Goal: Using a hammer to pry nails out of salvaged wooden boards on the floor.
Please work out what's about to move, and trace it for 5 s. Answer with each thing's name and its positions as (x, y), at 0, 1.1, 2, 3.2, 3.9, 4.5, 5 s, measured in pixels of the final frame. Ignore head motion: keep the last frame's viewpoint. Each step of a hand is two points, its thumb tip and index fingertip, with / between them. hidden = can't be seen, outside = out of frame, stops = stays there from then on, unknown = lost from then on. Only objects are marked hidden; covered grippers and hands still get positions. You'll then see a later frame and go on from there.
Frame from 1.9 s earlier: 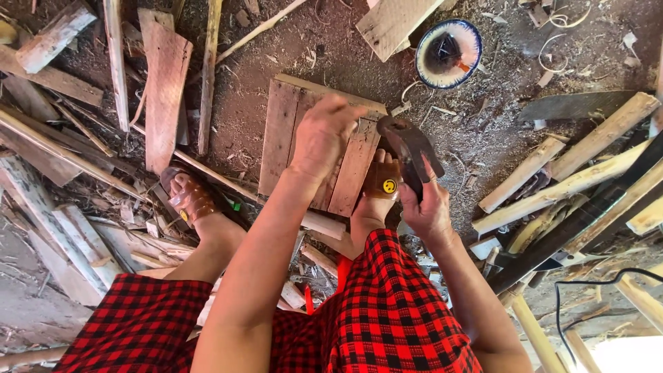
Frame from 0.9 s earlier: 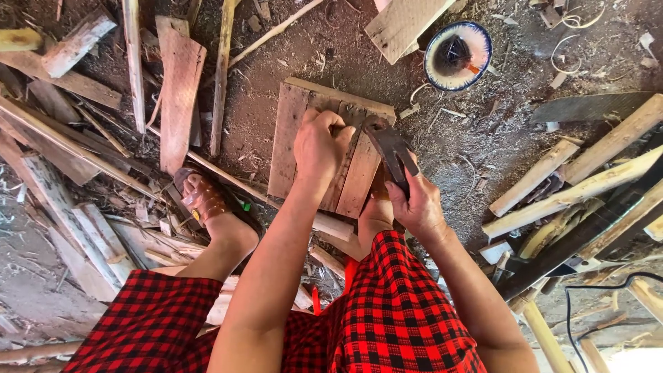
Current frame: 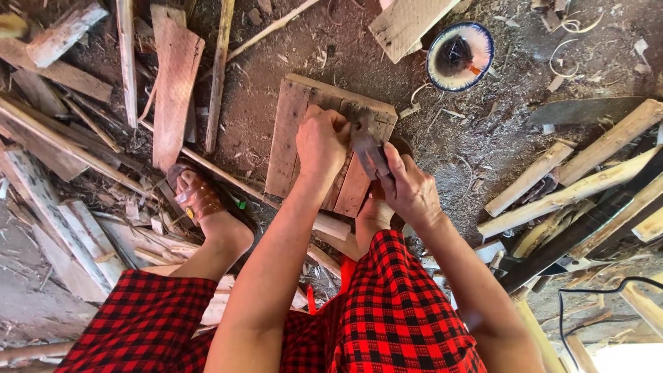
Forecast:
claw hammer: (371, 151) (438, 161) (457, 164) (442, 151) (410, 131) (408, 127) (381, 126)
left hand: (349, 130)/(344, 129) (373, 126)/(373, 123) (388, 85)/(392, 100) (376, 107)/(373, 102) (361, 112)/(353, 109) (360, 110)/(352, 107) (353, 109)/(349, 105)
right hand: (383, 169)/(387, 142) (420, 189)/(438, 162) (438, 192)/(461, 164) (420, 178)/(447, 147) (401, 159)/(421, 124) (399, 155)/(418, 122) (391, 146)/(396, 117)

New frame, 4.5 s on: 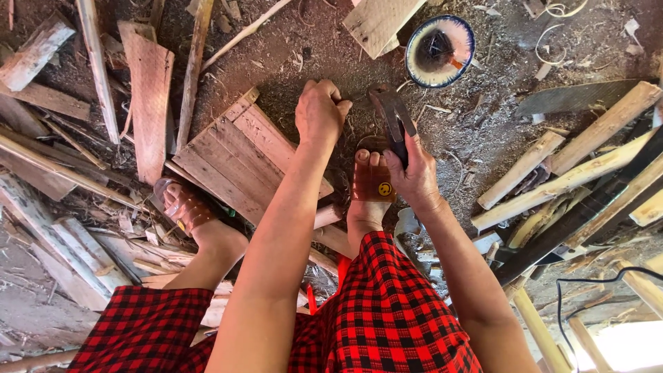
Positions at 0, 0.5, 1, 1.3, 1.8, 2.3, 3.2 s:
claw hammer: (395, 122) (368, 122) (365, 119) (404, 139) (415, 129) (395, 131) (393, 142)
left hand: (346, 106)/(338, 103) (338, 105)/(334, 102) (317, 81)/(332, 93) (346, 105)/(336, 101) stops
right hand: (387, 152)/(405, 116) (379, 143)/(382, 113) (375, 146)/(377, 113) (392, 166)/(400, 145) (409, 157)/(423, 123) (386, 162)/(396, 141) (388, 162)/(398, 134)

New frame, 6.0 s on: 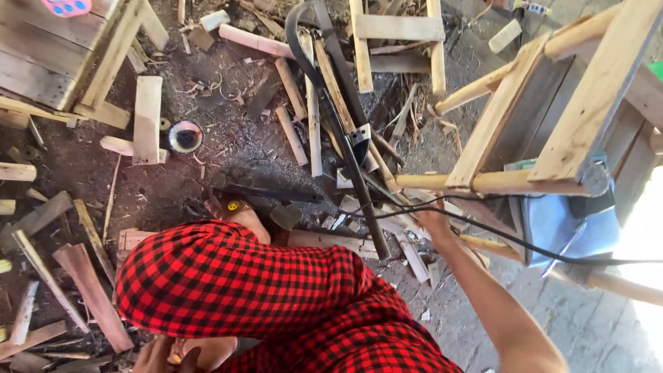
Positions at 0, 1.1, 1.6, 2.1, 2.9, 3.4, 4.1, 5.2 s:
claw hammer: (264, 193) (425, 167) (480, 157) stops
left hand: (194, 355)/(167, 334) (272, 308)/(253, 272) unknown
right hand: (417, 208)/(426, 199) (450, 192)/(445, 178) (398, 99)/(399, 92) (418, 78)/(417, 76) (443, 83)/(441, 74) (452, 80)/(449, 78) (416, 88)/(414, 85) (374, 154)/(370, 136)

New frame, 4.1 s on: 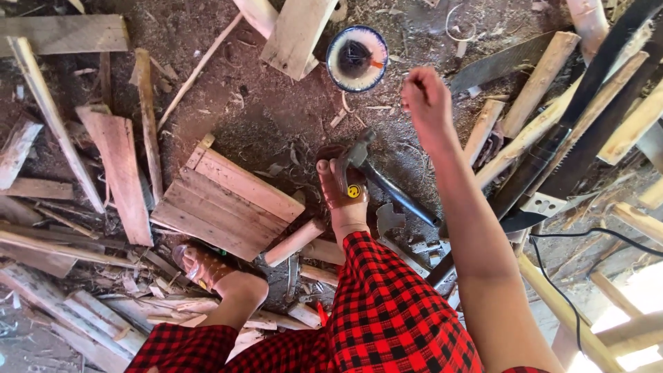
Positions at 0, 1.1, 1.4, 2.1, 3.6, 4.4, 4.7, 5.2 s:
claw hammer: (381, 182) (381, 182) (360, 166) (342, 142) (306, 132) (300, 125) (327, 128) (298, 132)
left hand: (251, 287)/(241, 293) (304, 127)/(305, 129) (309, 120)/(303, 113) (305, 116)/(296, 117) (300, 116)/(295, 119) (294, 119)/(294, 118) (301, 117)/(295, 119) (298, 115)/(295, 120)
right hand: (407, 89)/(405, 86) (365, 160)/(360, 143) (371, 187)/(376, 163) (355, 165)/(362, 133) (336, 148)/(330, 120) (335, 135)/(329, 118) (352, 149)/(352, 123) (327, 140)/(322, 119)

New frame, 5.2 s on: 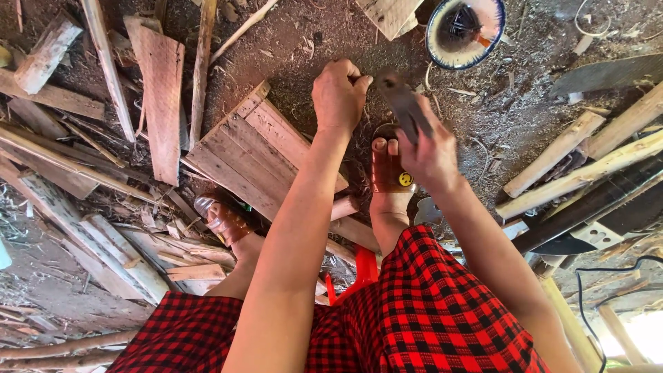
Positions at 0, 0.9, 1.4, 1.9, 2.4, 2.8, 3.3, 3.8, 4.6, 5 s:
claw hammer: (404, 108) (422, 97) (420, 99) (425, 98) (415, 106) (407, 102) (412, 110) (412, 110) (437, 96) (421, 96)
right hand: (401, 116)/(405, 90) (420, 122)/(430, 94) (416, 123)/(434, 89) (418, 121)/(441, 87) (412, 125)/(424, 95) (408, 120)/(419, 90) (407, 124)/(412, 98) (410, 129)/(408, 97) (428, 121)/(437, 97) (417, 120)/(437, 88)

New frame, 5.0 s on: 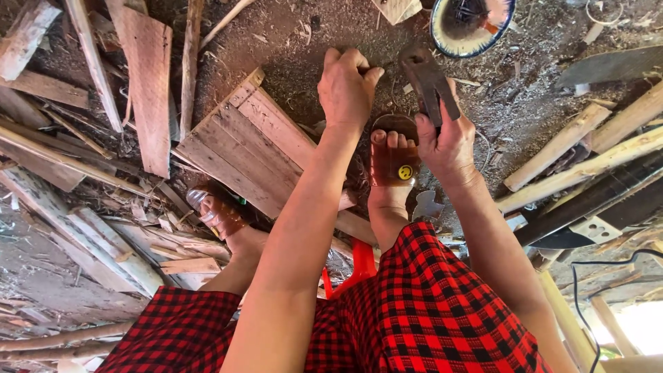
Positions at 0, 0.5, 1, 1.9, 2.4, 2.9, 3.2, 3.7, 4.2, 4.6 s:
claw hammer: (429, 85) (426, 94) (399, 80) (423, 136) (439, 146) (427, 154) (426, 132) (429, 137) (396, 169) (370, 198)
left hand: (374, 69)/(363, 73) (377, 71)/(362, 73) (373, 75)/(362, 75) (403, 55)/(399, 56) (492, 65)/(490, 73) (481, 76)/(480, 78) (400, 69)/(400, 58) (369, 77)/(353, 69) (340, 115)/(337, 109) (309, 191)/(311, 187)
right hand: (423, 111)/(447, 77) (421, 114)/(437, 79) (409, 104)/(415, 66) (426, 164)/(442, 126) (426, 155)/(447, 118) (425, 162)/(443, 122) (424, 156)/(445, 123) (430, 159)/(448, 124) (402, 191)/(413, 161) (374, 213)/(381, 187)

